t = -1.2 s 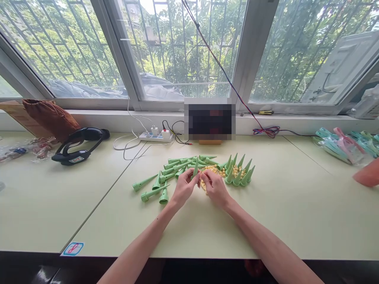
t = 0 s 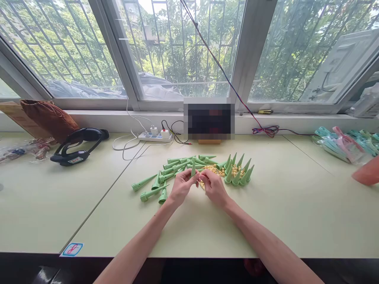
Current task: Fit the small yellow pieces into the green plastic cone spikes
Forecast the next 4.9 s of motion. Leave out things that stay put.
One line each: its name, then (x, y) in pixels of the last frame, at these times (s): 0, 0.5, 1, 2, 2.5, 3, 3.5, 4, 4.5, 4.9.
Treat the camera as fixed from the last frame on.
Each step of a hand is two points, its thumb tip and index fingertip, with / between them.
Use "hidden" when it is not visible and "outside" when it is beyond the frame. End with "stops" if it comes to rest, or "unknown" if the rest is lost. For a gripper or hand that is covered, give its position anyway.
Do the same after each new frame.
green plastic cone spike: (193, 170) (194, 169) (194, 170) (195, 170) (198, 177) (201, 178) (207, 171) (223, 156) (221, 158) (223, 160)
left hand: (202, 175)/(201, 176) (203, 175)/(202, 177) (203, 175)/(203, 177) (203, 175)/(202, 175) (205, 178)/(204, 179) (207, 182)/(205, 183) (203, 172)/(206, 172) (226, 168)/(225, 168) (225, 167)/(222, 170) (221, 166)/(222, 169)
right hand: (201, 175)/(201, 183) (202, 175)/(203, 184) (202, 175)/(203, 186) (203, 173)/(203, 185) (202, 170)/(201, 169) (202, 168)/(206, 176) (207, 162)/(210, 168) (222, 143)/(226, 152) (221, 145)/(225, 153) (221, 149)/(225, 156)

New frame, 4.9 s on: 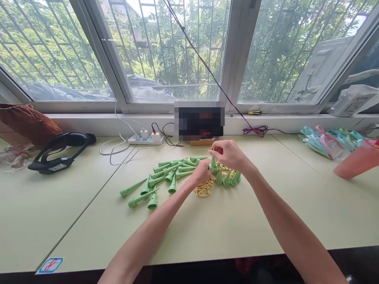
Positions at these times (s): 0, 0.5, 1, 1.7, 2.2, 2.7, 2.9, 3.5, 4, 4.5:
green plastic cone spike: (213, 163) (215, 168) stops
left hand: (213, 168)/(214, 171) (214, 177)/(212, 180) (209, 178)/(210, 181) (214, 178)/(210, 179) (214, 177)/(211, 179) (214, 176)/(213, 179) (214, 176)/(214, 178) (186, 170)/(190, 170) (190, 175)/(194, 175) (186, 175)/(190, 177)
right hand: (211, 151)/(215, 158) (212, 157)/(217, 162) (213, 160)/(214, 163) (215, 164)/(216, 168) (215, 163)/(216, 167) (216, 162)/(218, 167) (217, 161)/(219, 166) (191, 174)/(190, 178) (200, 176)/(195, 176) (200, 180)/(196, 180)

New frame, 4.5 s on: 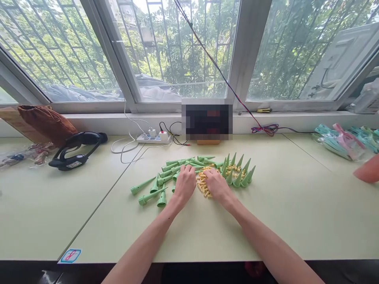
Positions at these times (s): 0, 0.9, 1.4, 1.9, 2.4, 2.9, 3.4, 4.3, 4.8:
green plastic cone spike: hidden hidden (191, 164) (190, 164) (190, 164) (193, 168) (193, 169) (192, 170) (194, 173)
left hand: (193, 174)/(197, 175) (188, 173)/(192, 174) (194, 168)/(192, 170) (195, 168)/(193, 168) (197, 168)/(196, 168) (197, 166)/(196, 169) (195, 166)/(197, 167) (195, 165)/(195, 168) (197, 168)/(196, 173)
right hand: (208, 179)/(204, 179) (206, 177)/(203, 169) (204, 175)/(201, 173) (204, 175)/(202, 175) (206, 173)/(201, 174) (206, 172)/(202, 171) stops

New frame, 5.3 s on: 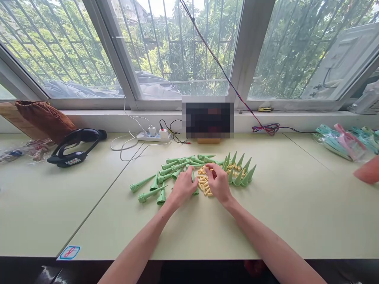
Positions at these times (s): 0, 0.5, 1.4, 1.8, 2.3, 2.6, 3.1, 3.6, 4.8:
small yellow piece: (205, 166) (205, 167) (203, 169) (202, 169) (203, 169) (201, 171) (198, 175) (196, 175) (202, 169)
left hand: (196, 177)/(196, 172) (195, 170)/(196, 174) (199, 168)/(195, 177) (199, 169)/(195, 178) (196, 174)/(194, 178) (195, 178)/(193, 181) (194, 179)/(194, 180) (194, 174)/(194, 176) (200, 168)/(196, 174)
right hand: (208, 168)/(204, 168) (206, 169)/(204, 168) (205, 167)/(205, 178) (204, 168)/(204, 178) (204, 169)/(203, 176) (202, 172)/(202, 175) (199, 175)/(200, 177) (198, 176)/(198, 178) (203, 170)/(202, 177)

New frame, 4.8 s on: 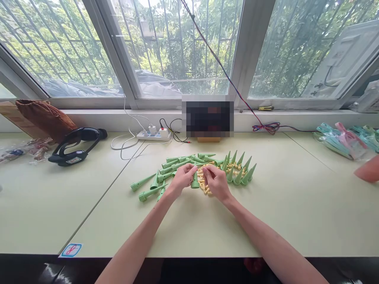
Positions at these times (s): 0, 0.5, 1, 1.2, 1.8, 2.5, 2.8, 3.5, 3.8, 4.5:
green plastic cone spike: (195, 179) (194, 179) (193, 177) (192, 177) (191, 176) (189, 177) (190, 177) (191, 177) (199, 168) (198, 168)
small yellow piece: (203, 168) (202, 168) (200, 170) (198, 172) (195, 176) (193, 178) (194, 179) (194, 177) (203, 169) (202, 169)
left hand: (200, 166)/(196, 173) (199, 165)/(196, 171) (199, 164)/(193, 170) (197, 164)/(192, 169) (195, 163)/(191, 168) (193, 162)/(189, 167) (194, 163)/(190, 167) (194, 162)/(191, 167) (199, 163)/(197, 171) (201, 168)/(197, 173)
right hand: (203, 169)/(202, 175) (203, 169)/(201, 173) (201, 172)/(200, 175) (199, 174)/(198, 177) (198, 175)/(196, 177) (197, 178)/(196, 180) (197, 178)/(198, 183) (196, 176)/(198, 184) (204, 168)/(204, 175) (204, 168)/(207, 177)

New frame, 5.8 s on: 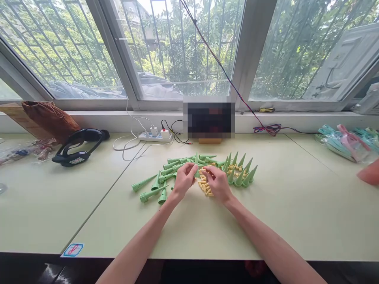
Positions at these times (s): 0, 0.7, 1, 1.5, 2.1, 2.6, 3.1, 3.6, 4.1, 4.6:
left hand: (200, 165)/(198, 170) (200, 167)/(198, 172) (200, 167)/(198, 172) (201, 167)/(198, 173) (200, 166)/(197, 173) (202, 170)/(199, 172) (202, 174)/(203, 171) (200, 166)/(198, 169) (201, 167)/(202, 171) (204, 171)/(203, 169)
right hand: (204, 171)/(201, 170) (204, 172)/(204, 180) (205, 172)/(209, 181) (205, 171)/(208, 181) (204, 172)/(202, 174) (205, 171)/(205, 177) (206, 170)/(205, 177) (203, 171)/(200, 172) (206, 170)/(204, 175) (207, 170)/(209, 179)

